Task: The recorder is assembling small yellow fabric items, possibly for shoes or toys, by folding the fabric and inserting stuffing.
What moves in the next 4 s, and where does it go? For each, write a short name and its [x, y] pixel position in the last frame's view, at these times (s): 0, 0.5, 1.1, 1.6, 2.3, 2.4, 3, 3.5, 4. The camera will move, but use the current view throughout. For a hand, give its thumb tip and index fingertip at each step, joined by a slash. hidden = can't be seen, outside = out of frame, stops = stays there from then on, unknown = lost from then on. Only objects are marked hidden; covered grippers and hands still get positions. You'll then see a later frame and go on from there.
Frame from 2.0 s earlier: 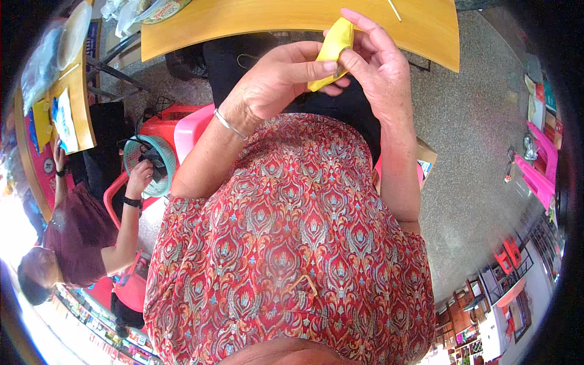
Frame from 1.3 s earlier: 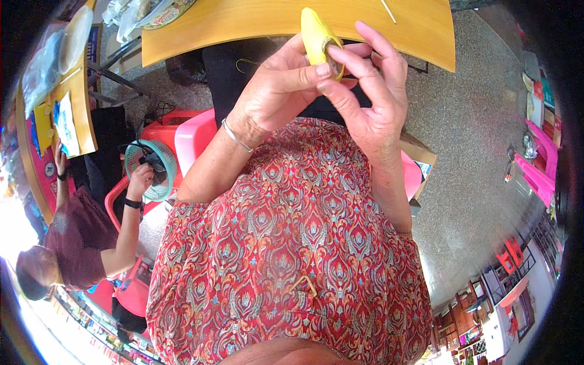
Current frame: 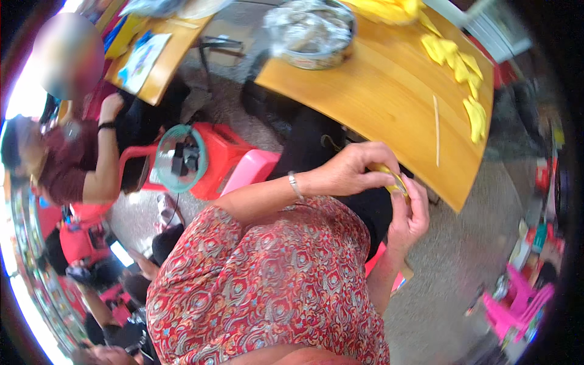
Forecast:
stuffed yellow fabric pouch: [391, 179] [398, 180] [389, 153] [398, 155] [393, 151] [394, 152] [390, 145] [390, 146] [393, 151]
left hand: [391, 183]/[394, 175] [396, 169]/[394, 166] [381, 136]/[386, 140] [384, 143]/[390, 137] [397, 157]/[402, 139] [396, 153]/[403, 140] [374, 118]/[400, 127] [383, 126]/[406, 136] [399, 151]/[410, 152]
right hand: [397, 192]/[404, 179] [407, 183]/[408, 172] [401, 161]/[400, 151] [411, 167]/[412, 156] [405, 167]/[401, 154] [404, 169]/[403, 156] [394, 169]/[403, 158] [376, 170]/[402, 148] [389, 191]/[399, 157]

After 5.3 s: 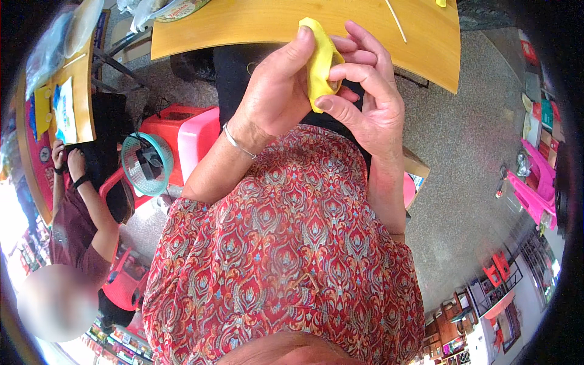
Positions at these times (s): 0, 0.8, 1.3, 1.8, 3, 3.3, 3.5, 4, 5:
stuffed yellow fabric pouch: [321, 64] [319, 64] [325, 69] [324, 71] [345, 74] [350, 73] [352, 61] [437, 15] hidden
left hand: [300, 28]/[352, 49] [310, 38]/[350, 47] [321, 40]/[354, 50] [334, 71]/[346, 46] [344, 101]/[347, 85] [341, 98]/[341, 92] [341, 86]/[342, 79] [329, 78]/[332, 73] [331, 56]/[334, 52]
right hand: [320, 94]/[332, 81] [320, 97]/[335, 76] [328, 86]/[335, 69] [362, 63]/[357, 53] [367, 59]/[346, 48] [358, 67]/[349, 57] [348, 76]/[340, 63] [435, 16]/[439, 8] outside

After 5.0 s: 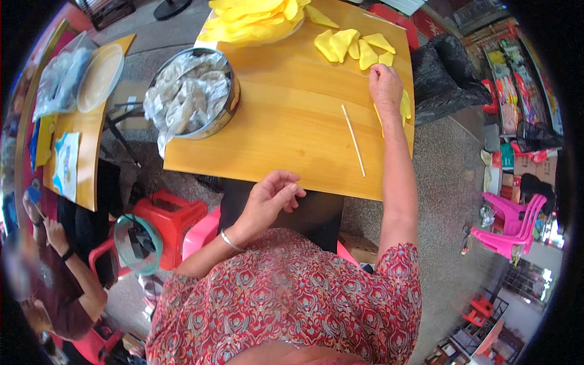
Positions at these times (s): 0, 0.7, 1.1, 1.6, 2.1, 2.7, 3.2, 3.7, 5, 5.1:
yellow fabric pouch: [368, 56] [354, 85] [293, 159] [254, 168] [234, 175] [214, 176] [255, 196] [264, 202] [279, 185] [277, 184]
small clear plastic bag of filling: hidden hidden hidden hidden [200, 99] [203, 75] [281, 144] [295, 162] [302, 161] [302, 161]
left hand: [295, 185]/[298, 180] [280, 160]/[283, 149] [285, 162]/[291, 136] [250, 157]/[266, 140] [239, 166]/[252, 153] [209, 153]/[232, 151] [262, 166]/[264, 155] [271, 173]/[273, 169] [279, 158]/[288, 155] [274, 157]/[285, 155]
right hand: [372, 71]/[374, 71] [382, 101]/[376, 96] [320, 162]/[305, 160] [283, 177]/[267, 185] [202, 111]/[189, 98] [214, 70]/[211, 66] [290, 155]/[284, 149] [304, 161]/[302, 151] [297, 163]/[297, 145] [298, 162]/[297, 146]

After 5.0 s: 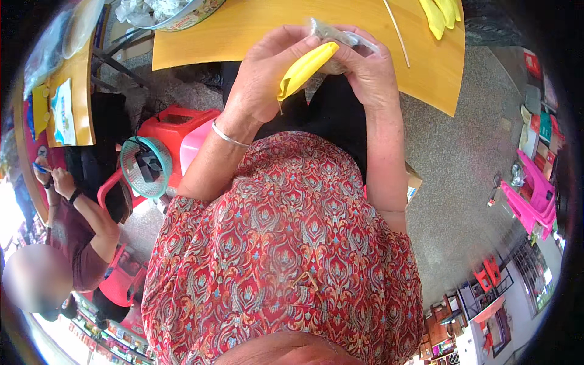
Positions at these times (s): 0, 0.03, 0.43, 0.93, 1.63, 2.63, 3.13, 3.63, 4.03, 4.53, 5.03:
yellow fabric pouch: [308, 69] [305, 68] [292, 42] [297, 43] [323, 47] [344, 52] [338, 73] [337, 75] [328, 72] [320, 71] [329, 71]
small clear plastic bag of filling: [339, 44] [339, 44] [356, 58] [346, 81] [357, 78] [358, 78] [368, 80] [359, 82] [351, 94] [351, 90] [356, 102]
left hand: [305, 37]/[318, 35] [298, 35]/[313, 35] [267, 27]/[290, 26] [273, 30]/[289, 27] [313, 58]/[306, 32] [332, 70]/[332, 62] [322, 55]/[316, 39] [329, 72]/[346, 73] [318, 67]/[337, 70] [312, 69]/[329, 66] [324, 79]/[345, 78]
right hand: [332, 46]/[329, 27] [333, 45]/[329, 28] [363, 51]/[347, 36] [327, 79]/[330, 62] [334, 70]/[344, 46] [335, 71]/[351, 62] [342, 71]/[352, 63] [343, 77]/[357, 57] [336, 93]/[359, 60] [329, 106]/[335, 79] [333, 96]/[346, 73]

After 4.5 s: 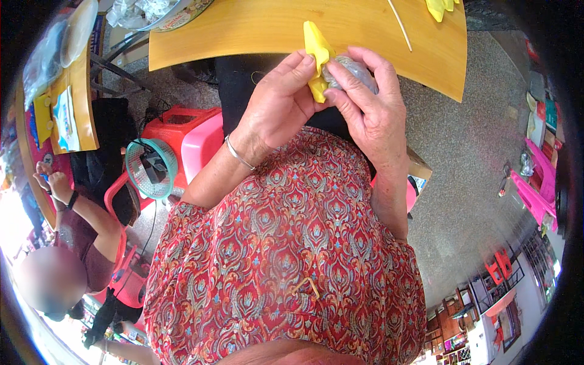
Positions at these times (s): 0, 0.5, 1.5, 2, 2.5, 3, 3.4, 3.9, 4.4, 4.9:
yellow fabric pouch: [317, 58] [327, 58] [329, 65] [335, 62] [353, 65] [365, 73] [353, 83] [336, 66] [342, 66] [348, 64]
small clear plastic bag of filling: [351, 76] [357, 88] [350, 101] [359, 87] [375, 84] [389, 87] [385, 93] [361, 86] [365, 96] [369, 93]
left hand: [308, 57]/[327, 53] [322, 66]/[345, 65] [327, 80]/[341, 93] [336, 86]/[332, 79] [337, 95]/[332, 88] [347, 103]/[344, 96] [334, 67]/[345, 63] [339, 79]/[340, 49] [341, 87]/[353, 72] [342, 83]/[343, 59]
right hand: [329, 94]/[333, 65] [333, 84]/[344, 59] [333, 108]/[343, 66] [343, 87]/[349, 61] [354, 74]/[368, 62] [370, 72]/[382, 69] [361, 81]/[373, 75] [351, 87]/[349, 69] [351, 88]/[362, 68] [348, 80]/[359, 68]

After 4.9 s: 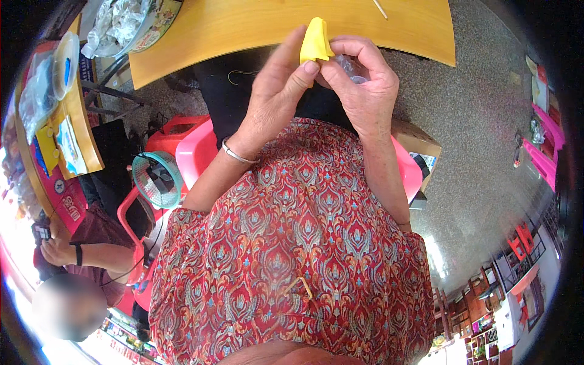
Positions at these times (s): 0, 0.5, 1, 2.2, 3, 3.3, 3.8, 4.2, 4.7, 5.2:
yellow fabric pouch: [316, 44] [320, 40] [336, 43] [316, 82] [283, 63] [276, 59] [274, 58] [278, 63] [283, 61] [282, 59]
small clear plastic bag of filling: [345, 69] [333, 69] [341, 70] [319, 109] [313, 79] [298, 76] [308, 75] [304, 85] [302, 81] [305, 70]
left hand: [313, 65]/[312, 40] [307, 57]/[305, 48] [336, 82]/[327, 43] [313, 98]/[315, 76] [271, 53]/[299, 49] [257, 51]/[288, 39] [253, 51]/[291, 36] [266, 52]/[294, 45] [266, 53]/[290, 46] [275, 54]/[297, 40]
right hand: [320, 60]/[329, 46] [319, 46]/[330, 41] [345, 33]/[348, 32] [326, 83]/[307, 80] [307, 82]/[310, 61] [305, 83]/[296, 72] [306, 76]/[301, 54] [311, 87]/[298, 72] [312, 81]/[297, 67] [310, 69]/[298, 52]

